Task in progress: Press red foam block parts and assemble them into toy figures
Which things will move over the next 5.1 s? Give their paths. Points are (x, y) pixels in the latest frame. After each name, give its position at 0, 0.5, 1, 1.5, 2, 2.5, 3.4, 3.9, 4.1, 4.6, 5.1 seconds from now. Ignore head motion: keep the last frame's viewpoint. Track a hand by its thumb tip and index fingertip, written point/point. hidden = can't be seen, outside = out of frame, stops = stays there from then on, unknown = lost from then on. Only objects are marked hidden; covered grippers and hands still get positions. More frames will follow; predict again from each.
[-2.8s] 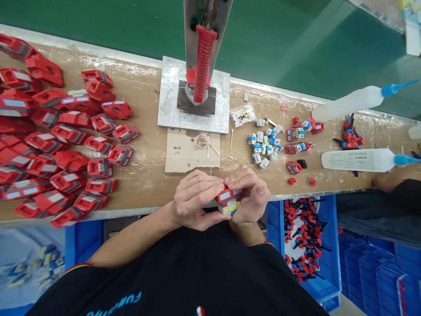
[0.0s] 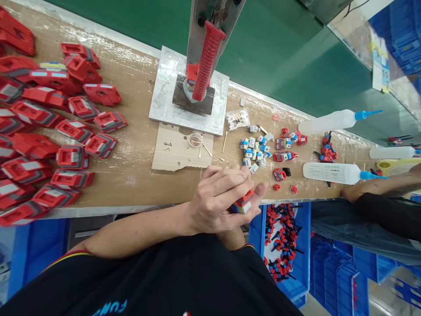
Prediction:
red toy torso with grey waist: hidden hidden (237, 184) hidden hidden hidden (264, 191) hidden hidden hidden (289, 96)

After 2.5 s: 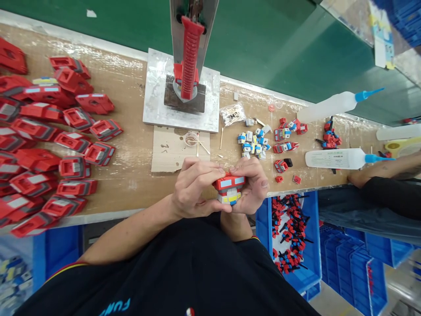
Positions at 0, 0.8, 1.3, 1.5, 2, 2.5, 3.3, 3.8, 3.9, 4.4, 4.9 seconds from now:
red toy torso with grey waist: hidden (241, 183) hidden hidden hidden (266, 83) outside stops
red foam chest block: (70, 66) (70, 66) (70, 66) (70, 66) (70, 66) (70, 66) (71, 70) (21, 49) outside (131, 120) (133, 121)
wooden cotton swab: (201, 146) (201, 146) (201, 146) (201, 146) (201, 146) (201, 146) (201, 146) (197, 140) (191, 140) stops
left hand: (234, 211)/(227, 178) (259, 172)/(247, 159) (266, 188)/(244, 164) (262, 208)/(248, 168) (239, 206)/(238, 168) (191, 166)/(182, 143) (83, 80)/(78, 70) (32, 55)/(22, 41) outside (135, 116)/(137, 101) (139, 127)/(129, 111)
right hand: (263, 177)/(228, 180) (263, 146)/(249, 158) unknown

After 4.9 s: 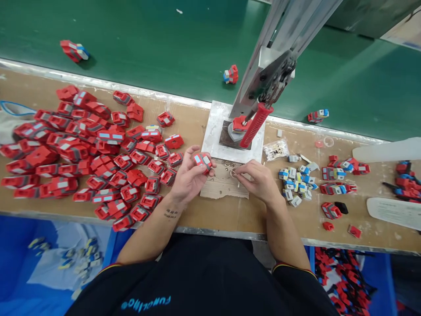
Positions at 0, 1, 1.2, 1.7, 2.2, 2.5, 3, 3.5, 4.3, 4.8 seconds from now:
red foam chest block: (203, 162) (223, 182) (222, 182) (222, 182) (220, 180) (211, 173) (212, 184) (213, 186) (205, 180) (203, 171)
wooden cotton swab: (236, 173) (235, 181) (232, 181) (236, 179) (241, 173) (240, 174) (226, 181) (219, 183) (241, 172) (248, 178)
left hand: (207, 166)/(199, 151) (230, 191)/(225, 179) (229, 190)/(225, 179) (228, 189)/(224, 178) (227, 190)/(224, 175) (210, 173)/(220, 157) (213, 157)/(222, 186) (212, 156)/(223, 187) (206, 156)/(216, 180) (188, 149)/(210, 163)
right hand: (234, 174)/(233, 177) (244, 181)/(249, 184) (241, 181)/(246, 185) (241, 179)/(247, 183) (245, 172)/(246, 177) (243, 173)/(245, 178) (236, 183)/(242, 186) (228, 185)/(235, 189) (241, 177)/(241, 179) (286, 179)/(283, 168)

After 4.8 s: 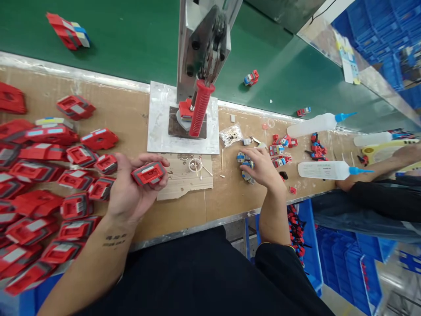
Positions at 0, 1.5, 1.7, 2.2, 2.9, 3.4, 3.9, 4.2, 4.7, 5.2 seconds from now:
red foam chest block: (149, 173) (182, 175) (182, 177) (175, 185) (179, 187) (188, 206) (165, 133) (183, 119) (168, 137) (189, 157)
grey, yellow and blue waist piece: (245, 160) (191, 181) (187, 185) (170, 208) (177, 210) (190, 238) (161, 146) (180, 133) (160, 153) (181, 172)
red toy torso with grey waist: (186, 109) (186, 109) (186, 109) (186, 109) (186, 109) (186, 109) (186, 109) (186, 109) (186, 109) (207, 138)
red press lever handle: (200, 108) (200, 108) (200, 108) (200, 108) (200, 108) (200, 108) (200, 108) (212, 119) hidden hidden
left hand: (116, 148)/(158, 162) (180, 192)/(173, 174) (186, 198)/(179, 175) (168, 228)/(164, 179) (189, 227)/(175, 180) (207, 249)/(193, 208) (160, 156)/(172, 136) (178, 145)/(191, 130) (164, 165)/(177, 141) (184, 187)/(198, 159)
right hand: (244, 162)/(240, 153) (184, 190)/(189, 170) (179, 191)/(184, 175) (175, 219)/(186, 170) (182, 223)/(178, 178) (192, 247)/(194, 206) (196, 160)/(187, 136) (221, 178)/(197, 149) unknown

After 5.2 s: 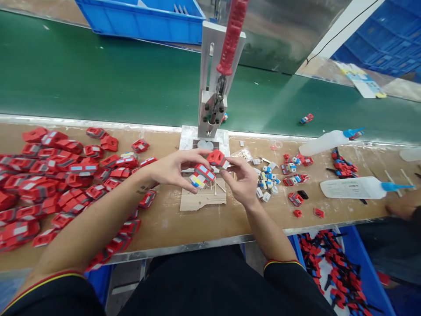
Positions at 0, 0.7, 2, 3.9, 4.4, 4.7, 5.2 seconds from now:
red foam chest block: (205, 173) (187, 131) (209, 141) (205, 141) stops
grey, yellow and blue waist piece: (197, 182) (187, 141) hidden hidden hidden hidden hidden
red toy torso with grey waist: (218, 159) (244, 130) (272, 136) stops
red press lever handle: (232, 35) (232, 35) (218, 149) (212, 140) stops
red foam chest block: hidden hidden hidden outside outside outside (18, 253)
red foam chest block: hidden hidden hidden outside outside outside (65, 209)
left hand: (199, 192)/(209, 172) (192, 143)/(186, 127) (208, 149)/(211, 137) outside outside outside (167, 205)/(175, 191)
right hand: (220, 170)/(222, 160) (248, 134)/(252, 120) (213, 163)/(205, 158) unknown

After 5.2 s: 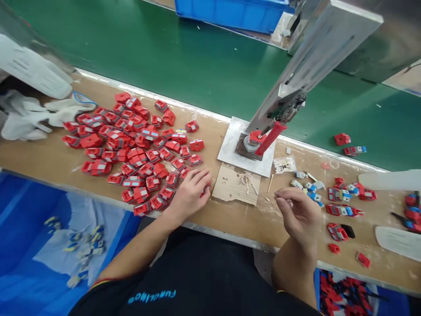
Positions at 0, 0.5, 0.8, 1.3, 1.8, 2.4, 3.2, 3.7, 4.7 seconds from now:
wooden cotton swab: (253, 186) (253, 186) (248, 184) (248, 182) (255, 186) (270, 184) (272, 182) (272, 181) (247, 185)
red foam chest block: (106, 174) (183, 198) (226, 179) (234, 175) (236, 180) (233, 178) (235, 177) (234, 174) (221, 180)
red foam chest block: (129, 160) (200, 173) stops
left hand: (203, 186)/(214, 176) (198, 189)/(197, 179) (229, 171)/(227, 169) (240, 183)/(236, 167) (243, 188)/(242, 175) (239, 186)/(237, 175) (239, 185)/(232, 185) (237, 182)/(231, 183) (227, 160)/(227, 178)
right hand: (276, 195)/(276, 198) (269, 194)/(270, 194) (244, 186)/(242, 185) (249, 177)/(245, 179) (268, 181)/(274, 184) (279, 179)/(287, 182) (281, 178)/(288, 183) (282, 178)/(289, 182) (258, 181)/(264, 184)

